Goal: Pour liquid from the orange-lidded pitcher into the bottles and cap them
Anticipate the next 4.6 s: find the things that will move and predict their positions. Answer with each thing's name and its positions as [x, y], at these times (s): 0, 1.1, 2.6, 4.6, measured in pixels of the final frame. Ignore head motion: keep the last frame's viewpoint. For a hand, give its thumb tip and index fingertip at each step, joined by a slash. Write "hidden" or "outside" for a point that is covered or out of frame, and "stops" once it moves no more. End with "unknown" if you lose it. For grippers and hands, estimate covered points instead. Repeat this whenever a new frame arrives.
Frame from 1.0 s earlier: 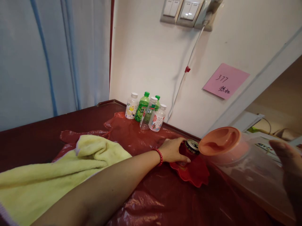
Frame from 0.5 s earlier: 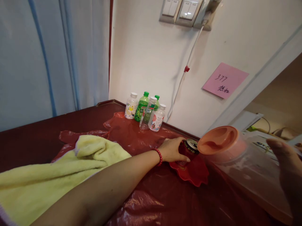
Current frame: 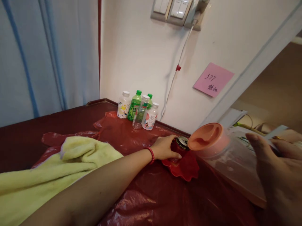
clear pitcher with orange lid: [229, 160] [229, 161] [226, 157] [236, 165]
left hand: [182, 159]/[180, 139] [182, 159]/[180, 139] [180, 153]/[179, 136] [180, 150]/[179, 135]
right hand: [249, 136]/[261, 151] [248, 135]/[267, 154] [274, 143]/[260, 154] outside

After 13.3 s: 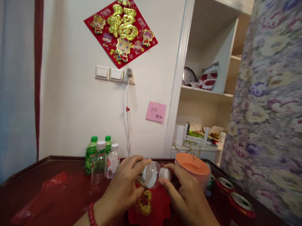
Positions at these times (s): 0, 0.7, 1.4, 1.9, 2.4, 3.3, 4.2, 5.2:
clear pitcher with orange lid: [193, 175] [193, 175] [193, 175] [193, 175] [193, 175] [190, 179] hidden [186, 176]
clear bottle with yellow-patterned white label: [147, 175] [147, 175] [147, 172] [142, 170] [147, 184] [147, 184] [147, 185] [148, 188]
left hand: [140, 182]/[152, 162] [138, 182]/[152, 161] [138, 181]/[149, 160] [146, 173]/[142, 156] [149, 187]/[146, 168] [149, 183]/[145, 166] [151, 187]/[145, 167] [148, 195]/[148, 170]
right hand: [162, 179]/[161, 170] [162, 180]/[161, 172] [168, 177]/[165, 163] unknown

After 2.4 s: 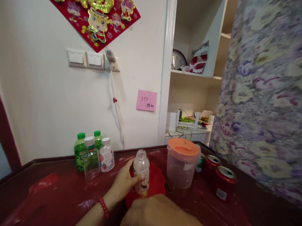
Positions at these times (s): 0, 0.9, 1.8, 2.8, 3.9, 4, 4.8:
clear pitcher with orange lid: [182, 164] [182, 162] hidden [176, 160] [182, 165] [181, 165] [173, 162]
left hand: [143, 175]/[139, 158] [143, 172]/[138, 156] [145, 175]/[139, 157] [142, 182]/[141, 160] [147, 183]/[144, 159] [148, 183]/[144, 159] [146, 187]/[145, 164]
right hand: outside [197, 142]/[190, 144] unknown

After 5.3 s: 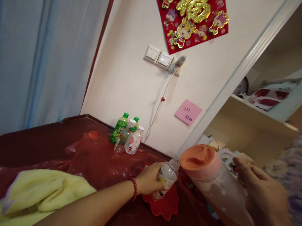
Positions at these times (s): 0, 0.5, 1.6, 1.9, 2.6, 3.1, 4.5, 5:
clear pitcher with orange lid: [216, 183] [215, 182] [216, 181] [217, 181] [222, 181] stops
right hand: [233, 158]/[234, 168] [232, 156]/[233, 164] [231, 154]/[235, 164] [232, 154]/[237, 166] [235, 153]/[240, 163] [234, 152]/[239, 161] [232, 150]/[238, 161] [231, 149]/[240, 163]

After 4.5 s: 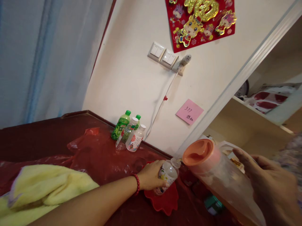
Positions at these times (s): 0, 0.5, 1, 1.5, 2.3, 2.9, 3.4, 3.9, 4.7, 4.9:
right hand: [234, 150]/[239, 161] [233, 149]/[240, 163] [233, 149]/[241, 164] [233, 149]/[241, 164] [230, 149]/[236, 161] stops

